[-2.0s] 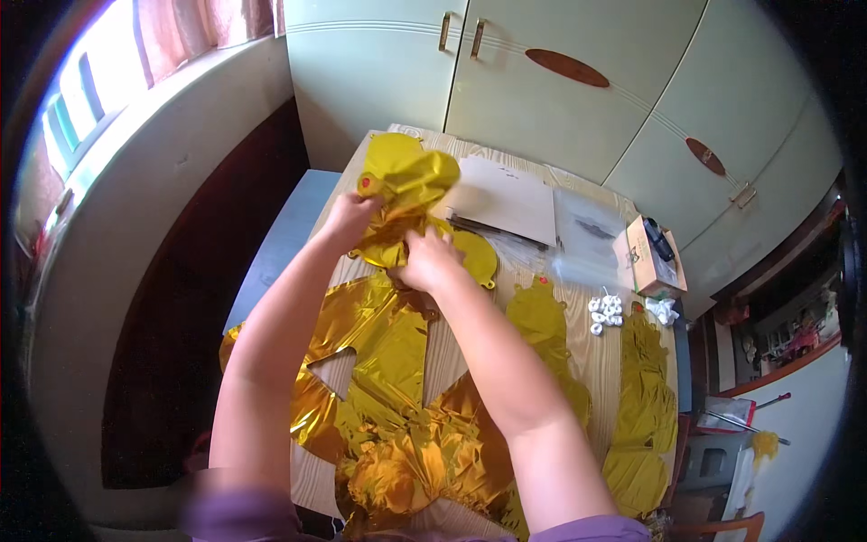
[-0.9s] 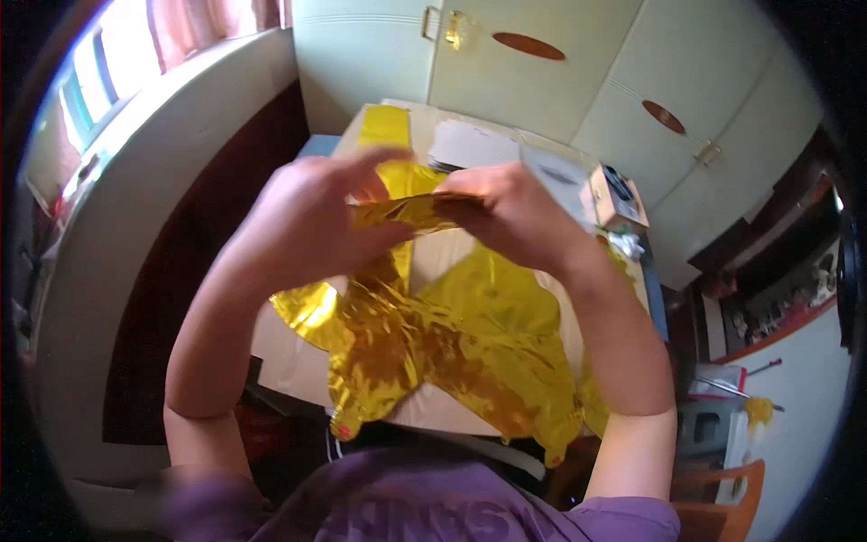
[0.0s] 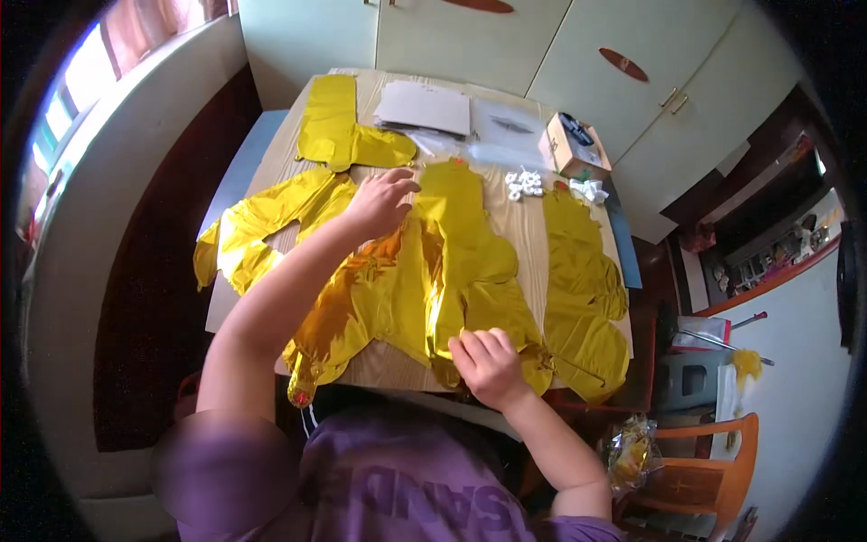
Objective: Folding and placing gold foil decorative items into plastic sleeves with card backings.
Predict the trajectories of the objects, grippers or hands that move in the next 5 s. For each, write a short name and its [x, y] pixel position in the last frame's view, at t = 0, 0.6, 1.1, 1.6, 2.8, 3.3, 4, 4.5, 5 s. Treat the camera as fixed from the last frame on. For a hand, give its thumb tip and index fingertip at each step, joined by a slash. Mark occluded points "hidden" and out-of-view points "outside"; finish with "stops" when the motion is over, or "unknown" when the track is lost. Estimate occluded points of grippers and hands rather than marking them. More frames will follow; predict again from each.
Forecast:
gold foil L-shaped balloon: [440, 271] [433, 282] [444, 288] [448, 295] [460, 300] [458, 294] [462, 300] [460, 280] [454, 280]
left hand: [407, 207]/[414, 190] [400, 312]/[413, 288] [392, 315]/[409, 288] [400, 317]/[415, 292] [416, 332]/[438, 301] [410, 331]/[434, 301] [416, 326]/[438, 300] [453, 339]/[471, 322] [442, 348]/[469, 318]
right hand: [462, 357]/[458, 343] [461, 370]/[455, 348] [492, 382]/[469, 398] [499, 373]/[489, 384] [514, 371]/[507, 375] [510, 375]/[504, 373] [509, 377]/[502, 378] [507, 375]/[512, 376] [482, 374]/[482, 360]

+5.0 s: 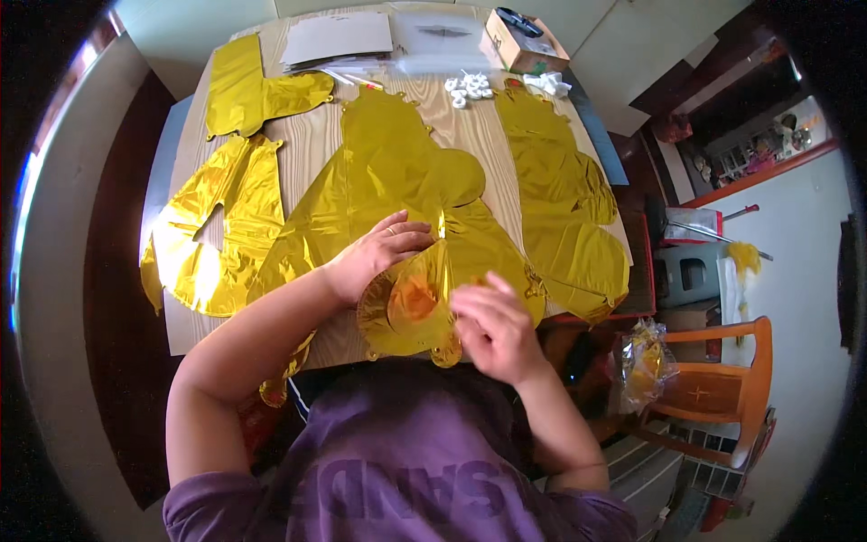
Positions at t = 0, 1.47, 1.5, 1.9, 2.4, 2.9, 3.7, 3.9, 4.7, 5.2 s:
stack of gold foil letter balloons: [328, 224] [328, 224] [328, 224] [328, 224] [422, 199] [417, 201] [415, 221] [413, 218] [375, 235] [375, 235]
left hand: [409, 297]/[433, 255] [422, 261]/[442, 241] [421, 261]/[441, 241] [383, 227]/[392, 198] [386, 227]/[389, 194] [388, 228]/[390, 192] [418, 173]/[434, 149] [413, 163]/[425, 133] [331, 247]/[332, 213] [414, 284]/[413, 211]
right hand: [459, 321]/[455, 305] [451, 321]/[445, 274] [450, 322]/[445, 274] [458, 274]/[458, 216] [461, 163]/[477, 160] [446, 185]/[442, 166] [434, 202]/[427, 169] [436, 203]/[428, 165] [441, 211]/[432, 172] [441, 214]/[433, 172]

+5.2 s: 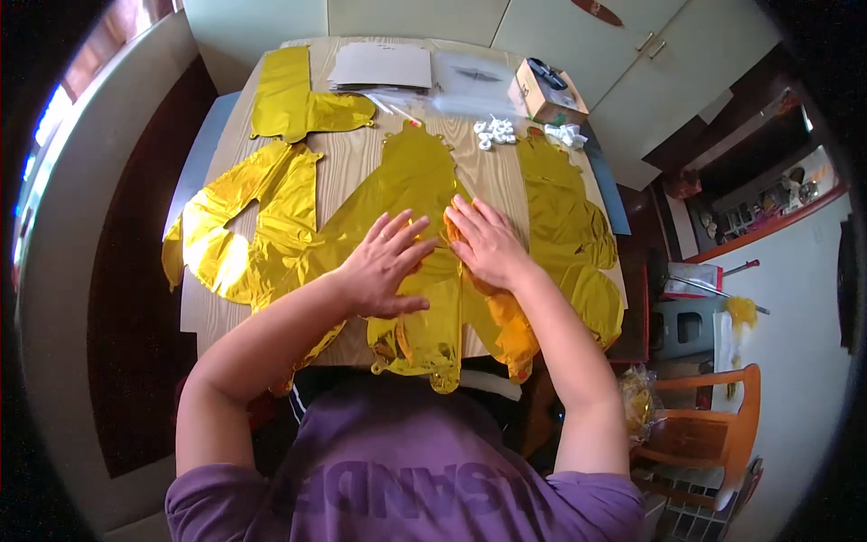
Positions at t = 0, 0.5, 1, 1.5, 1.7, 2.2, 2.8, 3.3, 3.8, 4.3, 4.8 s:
gold foil L-shaped balloon: [420, 244] [420, 244] [416, 226] [419, 244] [419, 241] [414, 260] stops
stack of gold foil letter balloons: [420, 244] [449, 251] [428, 241] [419, 258] [419, 262] [414, 269] stops
left hand: [425, 303]/[432, 237] [421, 307]/[430, 242] [421, 306]/[429, 242] [389, 280]/[417, 243] [391, 278]/[421, 243] [447, 239]/[464, 220] [442, 216]/[453, 194] [389, 227]/[398, 200] [386, 229]/[394, 198] [450, 224]/[463, 205] [451, 223]/[464, 204]
right hand: [456, 244]/[453, 205] [527, 357]/[521, 371] [438, 337]/[452, 338] [455, 269]/[462, 243] [444, 270]/[453, 229] [441, 272]/[447, 233] [446, 265]/[451, 227] [445, 269]/[450, 229] [440, 273]/[445, 229] [435, 280]/[444, 232] [445, 344]/[454, 288]

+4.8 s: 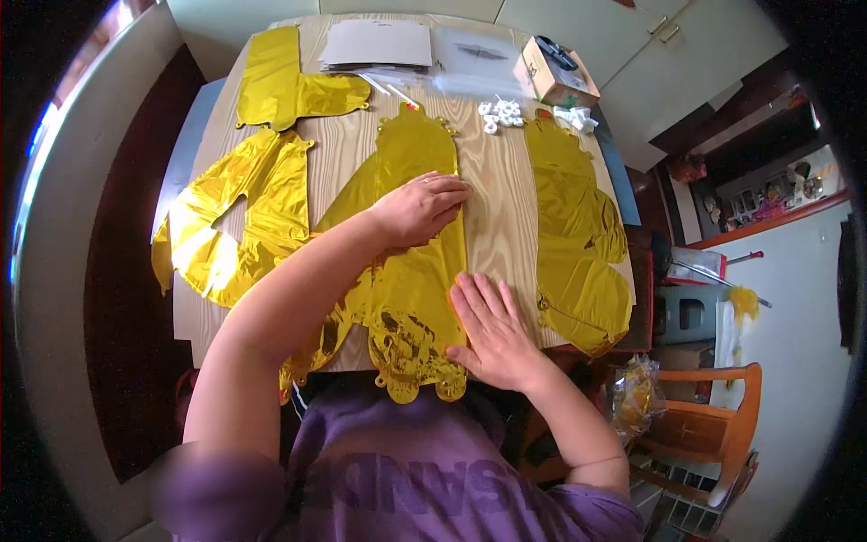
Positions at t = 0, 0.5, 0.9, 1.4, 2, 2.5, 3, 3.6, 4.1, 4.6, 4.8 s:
stack of gold foil letter balloons: [410, 264] [410, 264] [388, 255] [409, 254] [422, 253] [419, 253] [415, 263] [408, 265] [417, 265] stops
left hand: [455, 212]/[469, 192] [405, 186]/[408, 159] [299, 360]/[335, 380] [367, 353]/[370, 348] [380, 268]/[393, 239] [376, 268]/[383, 231] [395, 265]/[400, 216] [382, 328]/[384, 262] [397, 327]/[393, 262] [399, 329]/[393, 265] [385, 317]/[393, 255]
right hand: [448, 343]/[458, 284] [449, 282]/[450, 242] [451, 284]/[451, 240] [454, 283]/[453, 240] [474, 267]/[455, 238] [377, 351]/[375, 318] [461, 297]/[455, 281] [449, 282]/[442, 255] [456, 281]/[448, 252] [443, 303]/[437, 275] [404, 340]/[398, 321]

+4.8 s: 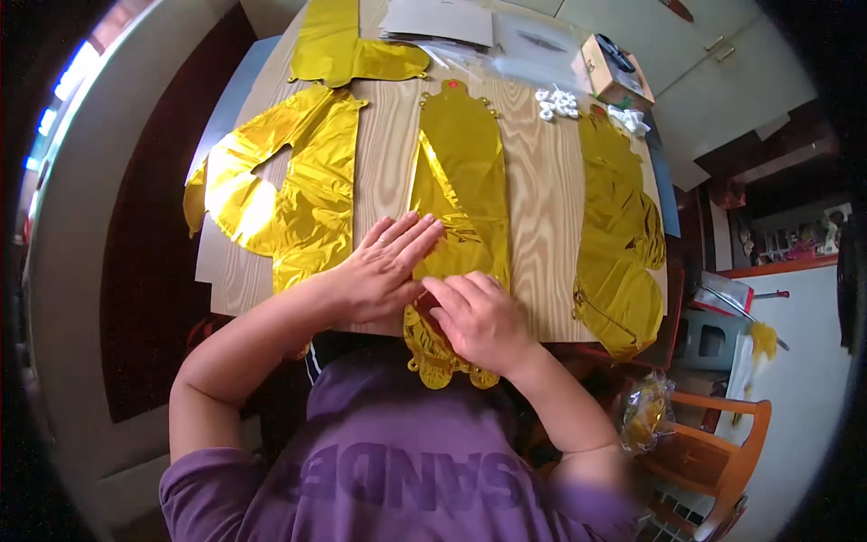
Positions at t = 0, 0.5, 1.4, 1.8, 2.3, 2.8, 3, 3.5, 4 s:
left hand: [418, 286]/[436, 223] [412, 256]/[437, 209] [402, 257]/[429, 214] [409, 224]/[424, 200] [403, 138]/[407, 112] [442, 207]/[428, 152] [449, 195]/[428, 144] [459, 236]/[435, 170] [458, 244]/[434, 175]
right hand: [435, 311]/[432, 290] [418, 306]/[417, 274] [399, 328]/[406, 285] [401, 331]/[407, 287] [401, 334]/[404, 291] [400, 333]/[408, 293] [401, 332]/[408, 290] [487, 216]/[496, 182] [474, 215]/[491, 168]

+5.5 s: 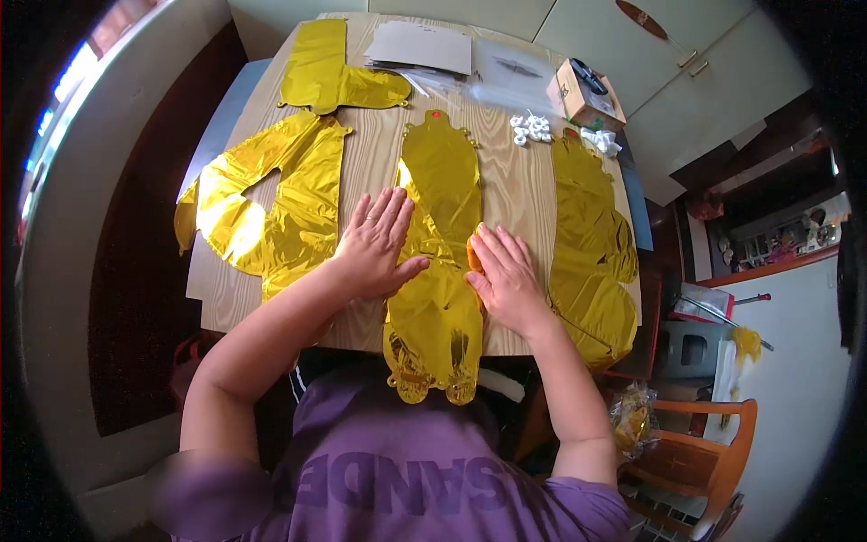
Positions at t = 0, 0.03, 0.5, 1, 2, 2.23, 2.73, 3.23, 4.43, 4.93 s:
printed FALL backing card: [420, 46] [420, 46] [420, 46] [420, 46] [417, 40] [416, 37] [420, 43] [425, 46] [416, 40] [494, 10]
right hand: [471, 275]/[477, 237] [471, 274]/[476, 237] [444, 306]/[449, 257] [401, 365]/[397, 314] [402, 70]/[407, 66] [407, 66]/[411, 69] [463, 82]/[468, 83] [601, 151]/[603, 152] [460, 80]/[464, 85] [531, 93]/[533, 88]

